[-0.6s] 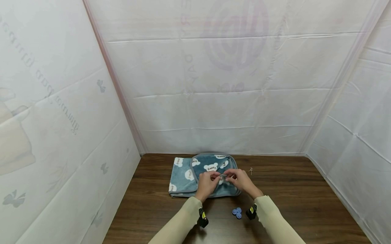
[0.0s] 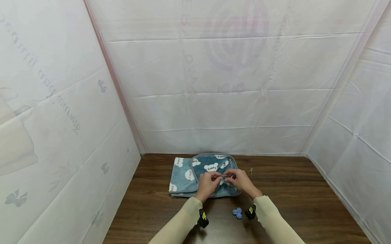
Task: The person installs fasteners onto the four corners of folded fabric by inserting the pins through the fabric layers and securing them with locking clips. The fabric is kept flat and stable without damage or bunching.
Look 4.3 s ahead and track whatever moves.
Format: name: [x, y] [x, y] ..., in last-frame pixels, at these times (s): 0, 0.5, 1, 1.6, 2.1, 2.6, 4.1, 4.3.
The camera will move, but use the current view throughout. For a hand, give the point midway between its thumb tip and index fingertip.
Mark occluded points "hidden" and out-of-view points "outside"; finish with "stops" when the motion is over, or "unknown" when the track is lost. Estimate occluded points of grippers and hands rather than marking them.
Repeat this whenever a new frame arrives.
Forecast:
round blue locking clip: [235, 212] [235, 212] [235, 212] [236, 211] [235, 212] [234, 211] [216, 176] [216, 176]
left hand: [218, 177] [218, 180] [226, 196] [233, 211] [231, 214] [230, 212] [213, 176] [213, 176]

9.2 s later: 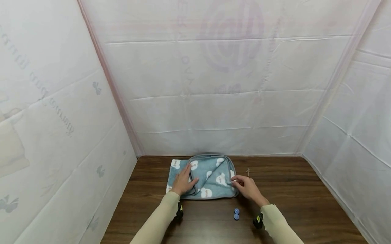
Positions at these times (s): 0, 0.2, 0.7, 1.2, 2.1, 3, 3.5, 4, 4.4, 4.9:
small fastener pin: [248, 172] [248, 172] hidden hidden hidden [250, 174] [251, 174] [254, 172] [260, 173] [261, 175]
left hand: [190, 172] [189, 172] [181, 174] [175, 179] [170, 186] [170, 187] [170, 188] [184, 182] [200, 184] [217, 189]
right hand: [228, 182] [228, 182] [231, 179] [237, 175] [241, 174] [248, 177] [249, 178] [252, 175] [256, 176] [258, 177]

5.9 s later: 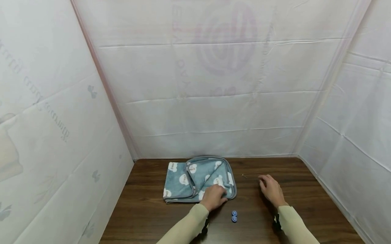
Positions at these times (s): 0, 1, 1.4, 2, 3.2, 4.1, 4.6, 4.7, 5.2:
small fastener pin: [258, 178] [255, 177] [248, 175] [238, 175] [224, 176] [222, 177] stops
left hand: [222, 198] [221, 191] [218, 186] [217, 184] stops
right hand: [255, 180] [252, 180] [246, 178] [234, 176] [219, 176] [217, 178] [217, 180] stops

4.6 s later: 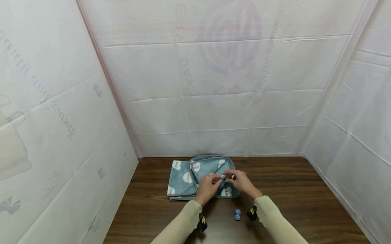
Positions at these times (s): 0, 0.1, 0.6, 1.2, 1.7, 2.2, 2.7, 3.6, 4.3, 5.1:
round blue locking clip: [238, 211] [238, 211] [238, 211] [238, 211] [238, 213] [232, 204] [225, 194] [212, 179] stops
left hand: [217, 180] [217, 180] [219, 181] [236, 210] [235, 215] [232, 216] [222, 196] [210, 180] stops

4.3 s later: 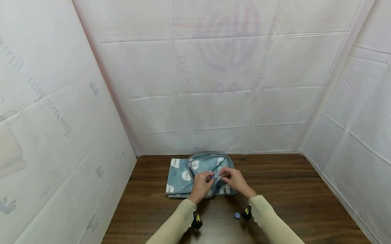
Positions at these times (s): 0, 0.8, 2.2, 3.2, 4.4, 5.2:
left hand: [210, 177] [211, 178] [211, 179] [211, 178] [209, 178] [193, 166]
right hand: [215, 178] [215, 179] [215, 180] [215, 179] [215, 172] [224, 177]

